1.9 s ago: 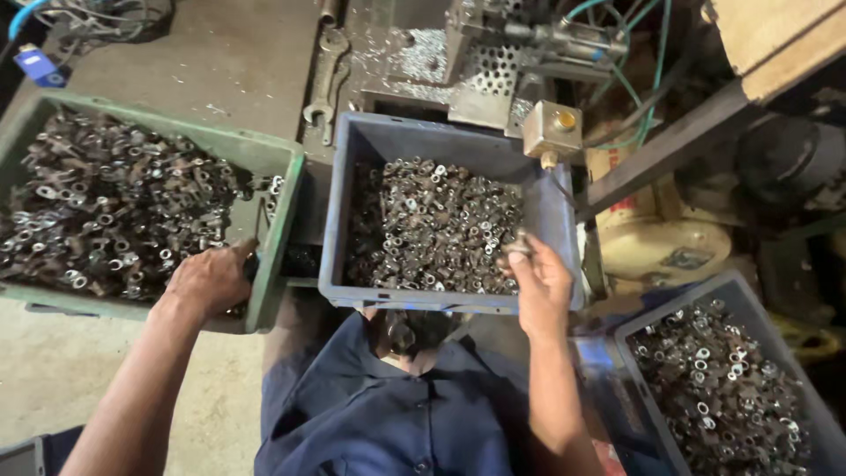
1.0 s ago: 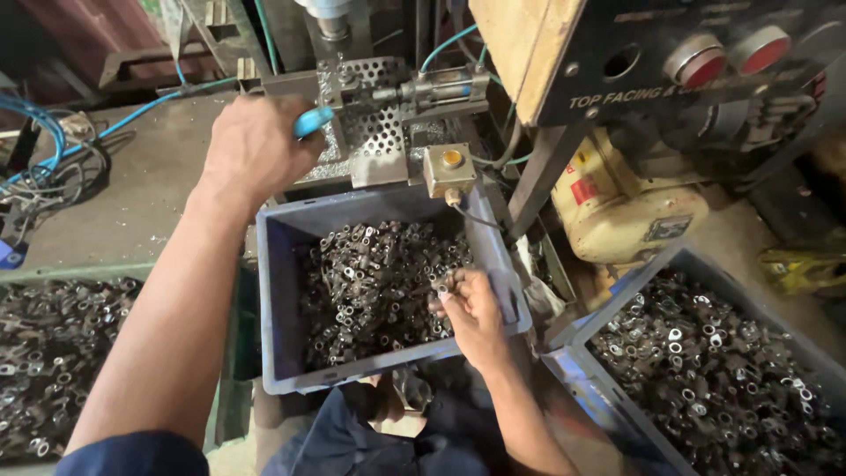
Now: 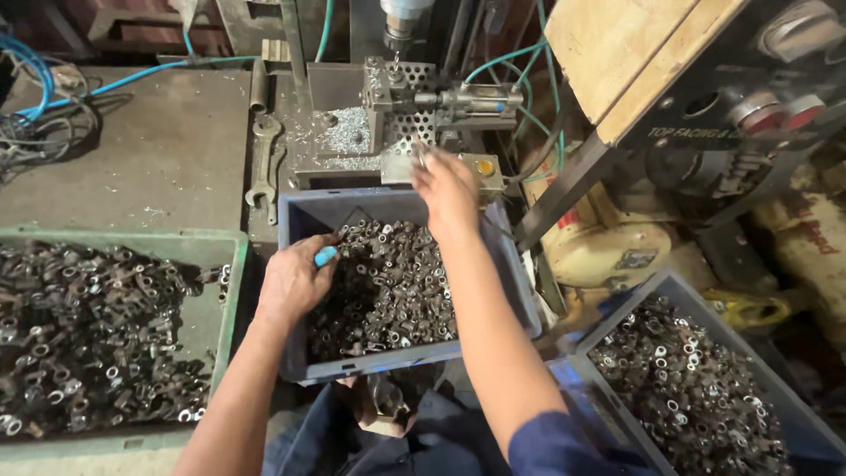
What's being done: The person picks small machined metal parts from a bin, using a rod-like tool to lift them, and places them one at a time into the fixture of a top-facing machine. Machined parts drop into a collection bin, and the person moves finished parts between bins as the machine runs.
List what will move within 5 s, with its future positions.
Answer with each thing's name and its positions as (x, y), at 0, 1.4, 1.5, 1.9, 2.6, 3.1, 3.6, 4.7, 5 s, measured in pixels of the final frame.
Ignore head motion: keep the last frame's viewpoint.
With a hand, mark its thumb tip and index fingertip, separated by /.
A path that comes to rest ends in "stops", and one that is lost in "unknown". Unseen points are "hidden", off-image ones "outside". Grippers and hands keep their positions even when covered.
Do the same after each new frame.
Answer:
blue-handled rod tool: (328, 253) (332, 254) (332, 252) (236, 259) (175, 283) (187, 256) (185, 256) (145, 272) (302, 339)
small metal eyelet part: (420, 153) (399, 99) stops
small metal eyelet part: hidden hidden hidden hidden (465, 301) (464, 301) (460, 301) (459, 298) (380, 329)
left hand: (334, 254)/(334, 238) (338, 260)/(334, 247) (336, 256)/(334, 242) (267, 254)/(258, 243) (200, 289)/(194, 286) (204, 281)/(207, 282) (197, 283)/(212, 270) (196, 287)/(179, 276) (332, 341)/(329, 322)
right hand: (430, 159)/(428, 153) (464, 167)/(471, 156) (471, 174)/(483, 171) (471, 265)/(485, 235) (459, 304)/(467, 287) (457, 305)/(467, 288) (454, 305)/(466, 289) (456, 304)/(466, 287) (400, 321)/(384, 317)

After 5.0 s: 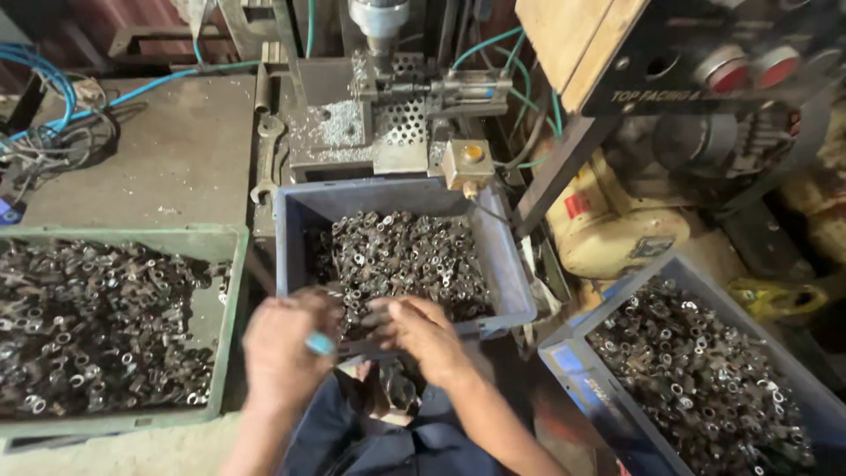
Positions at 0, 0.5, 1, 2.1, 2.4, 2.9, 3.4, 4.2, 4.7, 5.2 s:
blue-handled rod tool: (301, 327) (346, 284) (326, 186) (375, 94) (369, 103) (322, 263) (331, 265) (327, 264) (327, 260) (201, 252)
small metal eyelet part: (377, 316) (475, 262) (495, 260) (484, 262) (483, 261) (431, 201) (400, 102) (387, 86) stops
left hand: (331, 328)/(327, 310) (349, 340)/(343, 275) (333, 186)/(332, 170) (356, 111)/(354, 99) (380, 129)/(387, 125) (329, 261)/(333, 243) (332, 269)/(337, 244) (329, 268)/(335, 243) (330, 265)/(334, 243) (220, 264)/(220, 254)
right hand: (396, 308)/(381, 305) (478, 271)/(477, 262) (499, 275)/(501, 266) (493, 275)/(494, 265) (490, 274)/(490, 263) (454, 213)/(447, 202) (416, 104)/(418, 105) (408, 114)/(409, 107) (468, 165)/(479, 155) (467, 285)/(479, 262)

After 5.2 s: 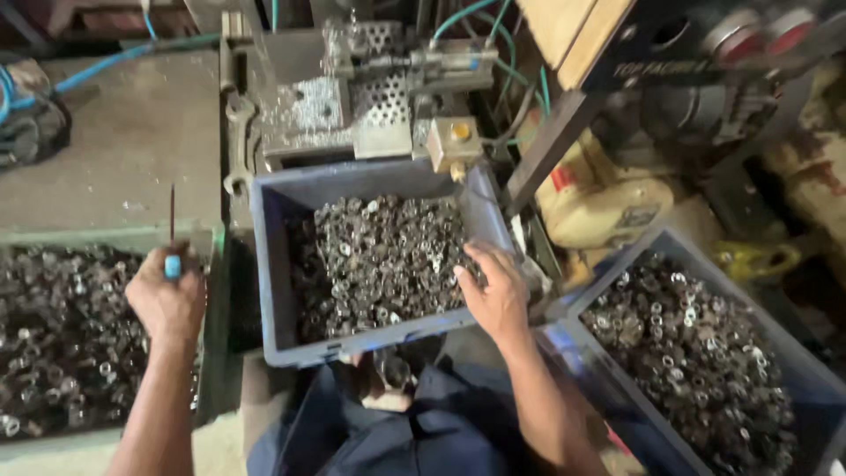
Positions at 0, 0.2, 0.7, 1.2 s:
blue-handled rod tool: (172, 249) (174, 248) (163, 277) (159, 278)
left hand: (194, 260)/(192, 249) (194, 270)/(193, 258) (183, 293)/(186, 296) (194, 302)/(194, 287)

